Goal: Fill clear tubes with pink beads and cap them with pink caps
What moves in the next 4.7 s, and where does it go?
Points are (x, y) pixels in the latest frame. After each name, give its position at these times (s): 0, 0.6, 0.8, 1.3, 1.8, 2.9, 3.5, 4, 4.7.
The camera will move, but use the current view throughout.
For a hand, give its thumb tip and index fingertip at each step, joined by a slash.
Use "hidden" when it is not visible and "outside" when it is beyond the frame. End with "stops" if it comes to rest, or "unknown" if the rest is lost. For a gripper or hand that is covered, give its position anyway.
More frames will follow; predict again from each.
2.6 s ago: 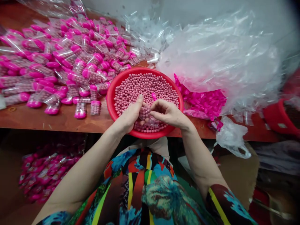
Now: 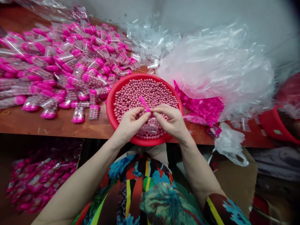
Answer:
clear plastic tube: hidden hidden hidden hidden hidden (154, 114) (148, 108) (150, 108) (155, 108)
left hand: (154, 115)/(153, 116) (149, 108)/(148, 113) (148, 107)/(148, 113) (148, 107)/(146, 120) (151, 110)/(152, 113) (127, 91)/(124, 82) (142, 111)/(144, 110) (151, 103)/(153, 106) (158, 108)/(159, 104)
right hand: (153, 111)/(148, 112) (138, 124)/(145, 100) (138, 121)/(146, 99) (136, 124)/(150, 101) (141, 119)/(147, 102) (153, 111)/(148, 105) (147, 108)/(147, 101) (192, 106)/(189, 103) (192, 108)/(194, 98)

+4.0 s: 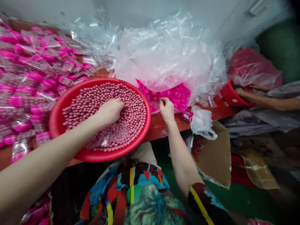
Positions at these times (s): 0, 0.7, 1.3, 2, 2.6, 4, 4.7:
clear plastic tube: (109, 118) (109, 118) (97, 130) (101, 130) (102, 129) (95, 136) (90, 121)
pink cap: hidden (160, 96) (101, 117) (106, 118) (108, 119) (100, 127) (99, 118)
left hand: (116, 110)/(120, 112) (111, 118)/(114, 113) (100, 123)/(105, 123) (104, 125)/(105, 124) (103, 125)/(107, 120) (100, 127)/(105, 128) (95, 119)/(95, 119)
right hand: (159, 101)/(156, 99) (158, 103)/(156, 94) (106, 119)/(105, 118) (111, 120)/(105, 116) (114, 122)/(107, 117) (106, 104)/(92, 107) (108, 91)/(97, 94)

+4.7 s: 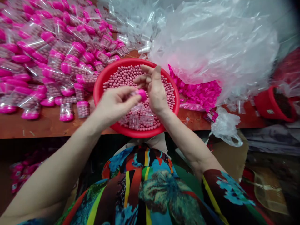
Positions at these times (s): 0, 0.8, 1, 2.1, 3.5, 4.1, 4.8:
clear plastic tube: hidden (146, 93) (148, 93) (150, 93) (146, 105) (138, 103) (148, 103)
pink cap: hidden hidden hidden hidden (191, 88) (153, 103) (147, 92)
left hand: (139, 95)/(138, 96) (151, 94)/(151, 91) (152, 92)/(152, 91) (153, 88)/(155, 86) (154, 100)/(150, 99) (151, 98)/(141, 97) (155, 99)/(157, 99)
right hand: (157, 69)/(140, 72) (149, 94)/(146, 92) (149, 95)/(144, 95) (181, 92)/(179, 90) (204, 88)/(200, 85) (153, 106)/(149, 102) (156, 96)/(150, 90)

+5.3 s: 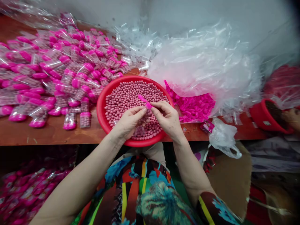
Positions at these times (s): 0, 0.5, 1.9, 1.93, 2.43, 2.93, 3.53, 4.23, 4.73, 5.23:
pink cap: (146, 103) (146, 105) (148, 109) (148, 108) (147, 111) hidden hidden hidden hidden hidden
clear plastic tube: hidden hidden hidden hidden hidden (140, 127) (144, 110) (139, 99) (145, 102) (152, 105)
left hand: (151, 110)/(152, 110) (151, 109)/(152, 111) (153, 112)/(152, 110) (154, 113)/(153, 110) (153, 110)/(152, 120) (94, 76)/(94, 73) (146, 114)/(145, 109) (140, 102)/(139, 100) (148, 108)/(150, 110) (155, 105)/(157, 105)
right hand: (152, 108)/(148, 105) (151, 111)/(147, 109) (144, 120)/(145, 102) (144, 120)/(145, 101) (139, 121)/(143, 110) (138, 129)/(138, 124) (150, 108)/(146, 106) (152, 104)/(149, 102) (189, 106)/(186, 102) (173, 109)/(176, 109)

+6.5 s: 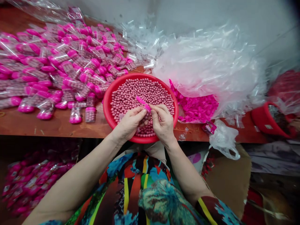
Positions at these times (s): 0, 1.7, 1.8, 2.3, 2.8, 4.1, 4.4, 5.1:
pink cap: (144, 104) (152, 105) (151, 106) (150, 110) hidden hidden hidden hidden
clear plastic tube: hidden hidden hidden hidden (142, 117) (161, 106) (158, 105) (148, 114)
left hand: (151, 111)/(150, 115) (153, 109)/(156, 111) (152, 108)/(156, 113) (154, 110)/(154, 118) (125, 94)/(124, 89) (165, 112)/(164, 110) (164, 105)/(162, 105) (151, 111)/(154, 107)
right hand: (153, 113)/(147, 109) (144, 116)/(151, 99) (143, 116)/(151, 99) (142, 117)/(147, 106) (147, 119)/(145, 115) (184, 109)/(184, 108) (189, 102)/(187, 104) (167, 103)/(168, 101)

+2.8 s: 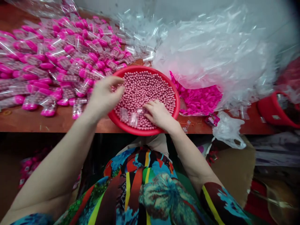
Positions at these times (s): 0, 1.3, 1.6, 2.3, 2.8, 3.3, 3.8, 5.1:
clear plastic tube: (142, 111) (161, 99) (158, 97) (148, 107) (147, 106) (149, 105) (150, 106) (151, 111)
pink cap: hidden hidden hidden (163, 92) (147, 95) (149, 96) (153, 98) (157, 109)
left hand: (123, 87)/(122, 82) (166, 104)/(165, 103) (164, 96)/(161, 97) (150, 104)/(154, 99) (152, 102)/(153, 101) (153, 99)/(154, 100) (155, 102)/(153, 102) (162, 110)/(157, 116)
right hand: (147, 113)/(144, 108) (185, 102)/(185, 100) (190, 94)/(188, 96) (167, 94)/(168, 93) (156, 101)/(152, 98) (155, 99)/(151, 95) (158, 101)/(155, 98) (156, 74)/(139, 85)

